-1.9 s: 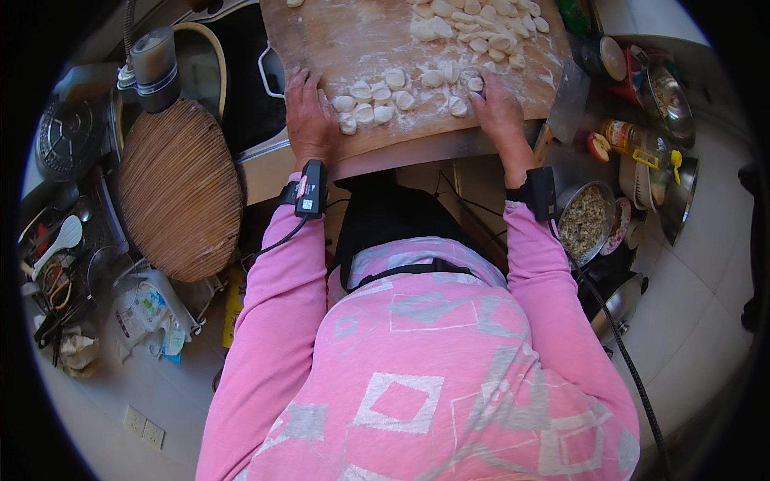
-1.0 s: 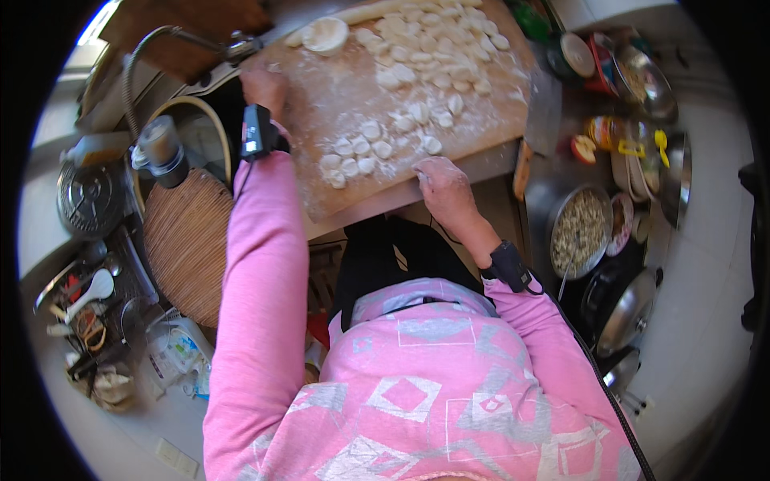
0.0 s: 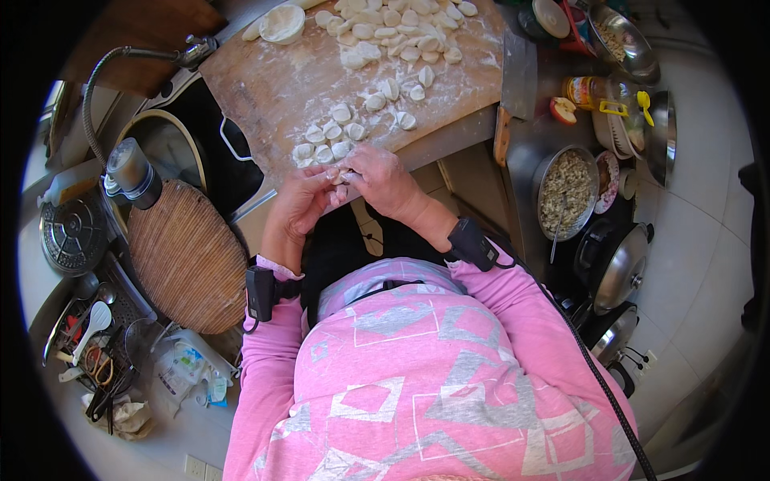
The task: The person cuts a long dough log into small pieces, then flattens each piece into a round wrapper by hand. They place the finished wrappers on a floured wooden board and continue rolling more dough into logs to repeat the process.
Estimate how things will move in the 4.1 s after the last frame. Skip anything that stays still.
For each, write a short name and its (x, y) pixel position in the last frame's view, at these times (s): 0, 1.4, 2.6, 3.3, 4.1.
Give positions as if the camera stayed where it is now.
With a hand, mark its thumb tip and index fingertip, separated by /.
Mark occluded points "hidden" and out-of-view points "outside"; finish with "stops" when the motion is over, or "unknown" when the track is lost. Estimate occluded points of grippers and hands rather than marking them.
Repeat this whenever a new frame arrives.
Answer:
small dough lump: (338, 177) (314, 188) (284, 182) (282, 180) (274, 184)
left hand: (334, 171)/(342, 173) (315, 185)/(319, 177) (282, 186)/(285, 174) (280, 183)/(282, 171) (272, 185)/(275, 174)
right hand: (350, 179)/(346, 171) (439, 98)/(440, 85) (388, 120)/(403, 81) (351, 124)/(360, 83) (291, 160)/(288, 122)

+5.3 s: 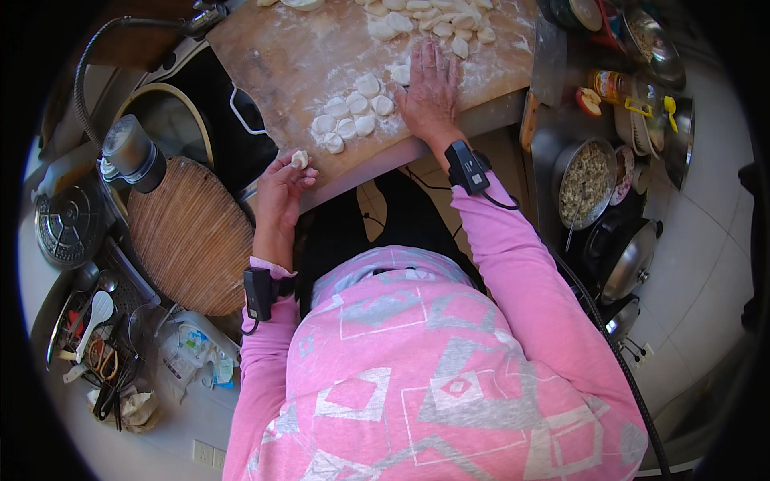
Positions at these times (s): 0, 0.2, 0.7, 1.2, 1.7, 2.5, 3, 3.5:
round dough piece: hidden hidden hidden (457, 63) (482, 65) (489, 64) stops
right hand: (392, 85)/(416, 49) (410, 69)/(422, 44) (441, 73)/(430, 48) (457, 66)/(462, 53) (484, 61)/(480, 55) (456, 58)/(490, 43) (417, 78)/(446, 45) (365, 75)/(381, 36)

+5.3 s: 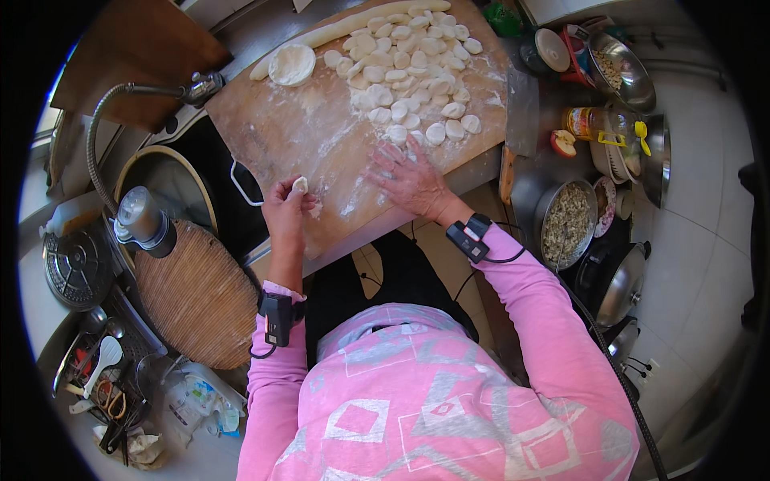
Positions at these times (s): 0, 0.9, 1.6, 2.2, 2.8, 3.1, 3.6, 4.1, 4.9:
small dough lump: (300, 185) (305, 125) (305, 125) (305, 125) (305, 125) (305, 126) (327, 136) (337, 193) (336, 198)
round dough piece: hidden hidden hidden (380, 130) (353, 145) stops
left hand: (299, 186)/(301, 178) (379, 123)/(367, 93) (415, 126)/(420, 113) (286, 153)/(286, 146) (294, 147)/(293, 140) (305, 126)/(300, 119) (323, 140)/(322, 134) (335, 193)/(330, 182) (337, 200)/(334, 185)
right hand: (386, 182)/(366, 171) (434, 101)/(459, 72) (456, 61)/(462, 52) (380, 127)/(376, 121) (381, 149)/(372, 145) (377, 148)/(370, 139) (344, 145)/(333, 131) (348, 187)/(336, 187) (365, 152)/(367, 146)

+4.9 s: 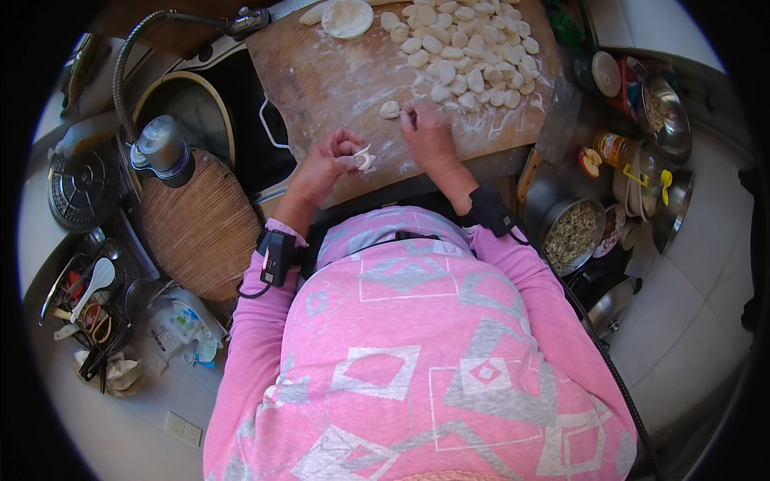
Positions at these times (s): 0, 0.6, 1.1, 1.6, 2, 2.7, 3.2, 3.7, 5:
small dough lump: (363, 159) (350, 153) (349, 153) (350, 151) (348, 150) (344, 153) (338, 152) (337, 129) (303, 58)
round dough piece: (390, 109) (389, 111) (391, 111) (391, 111) (390, 112) (378, 100) (367, 95) stops
left hand: (362, 158)/(362, 143) (350, 154)/(348, 139) (349, 154)/(347, 138) (349, 154)/(348, 138) (349, 155)/(347, 138) (342, 154)/(341, 140) (333, 150)/(331, 136) (327, 129)/(327, 117) (300, 60)/(300, 55)
right hand: (399, 117)/(403, 112) (392, 115)/(395, 115) (407, 115)/(409, 103) (408, 110)/(403, 105) (389, 123)/(398, 89) (396, 121)/(387, 95) (379, 123)/(375, 93) (362, 130)/(352, 112) (546, 80)/(544, 74)

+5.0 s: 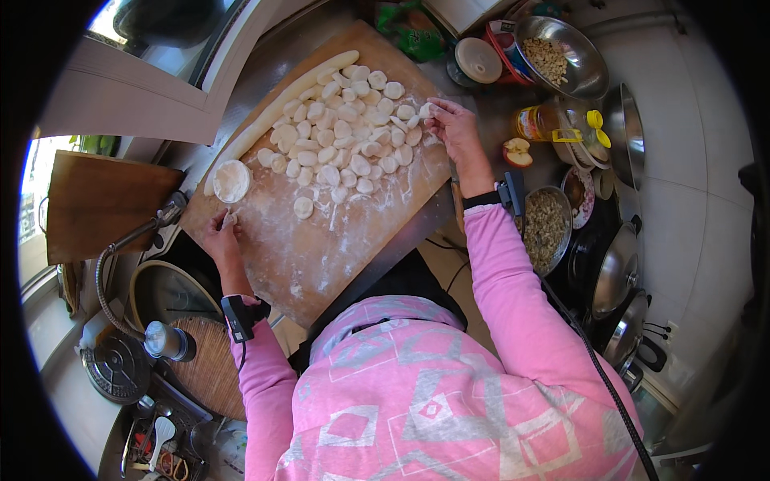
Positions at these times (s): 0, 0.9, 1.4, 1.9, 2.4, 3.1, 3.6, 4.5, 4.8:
small dough lump: (227, 218) (231, 224) (324, 237) (339, 250) (330, 248) (332, 250) (330, 251) (338, 256) (344, 261)
round dough piece: (427, 111) (429, 143) stops
left hand: (230, 213)/(228, 207) (240, 221)/(228, 211) (325, 233)/(317, 212) (338, 248)/(336, 230) (330, 251)/(326, 231) (332, 253)/(328, 234) (330, 253)/(326, 234) (338, 254)/(336, 235) (340, 264)/(338, 244)
right hand: (431, 107)/(427, 101) (428, 148)/(430, 133) (327, 236)/(322, 233) (345, 243)/(346, 239) (444, 138)/(444, 133) (427, 156)/(427, 151) (436, 151)/(440, 143) (344, 256)/(342, 247) (406, 143)/(409, 139)

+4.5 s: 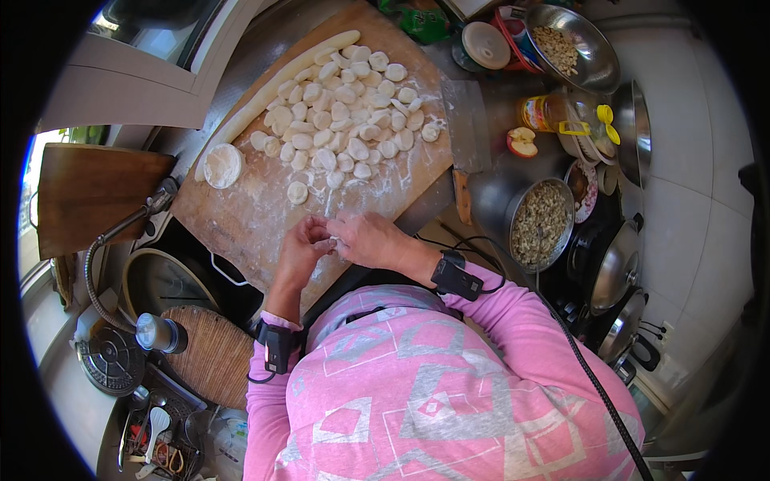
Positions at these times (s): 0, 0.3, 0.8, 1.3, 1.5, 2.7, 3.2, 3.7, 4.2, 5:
small dough lump: (333, 243) (339, 248) (319, 246) (319, 246) (318, 246) (315, 240) (316, 229) (326, 250) (329, 248) (320, 237)
round dough piece: (407, 95) (407, 95) (407, 95) (406, 97) (412, 92) hidden (435, 104) (435, 104) hidden hidden
left hand: (333, 241)/(331, 222) (335, 251)/(333, 231) (316, 246)/(312, 227) (315, 245)/(312, 226) (314, 245)/(311, 227) (313, 240)/(309, 223) (313, 231)/(311, 219) (328, 249)/(332, 249) (334, 252)/(333, 245) (324, 238)/(324, 231)
right hand: (340, 243)/(337, 234) (407, 127)/(410, 123) (413, 92)/(415, 91) (415, 99)/(411, 100) (418, 94)/(415, 93) (413, 98)/(415, 89) (323, 234)/(320, 223) (351, 219)/(347, 214) (411, 82)/(415, 79) (395, 105)/(409, 79)

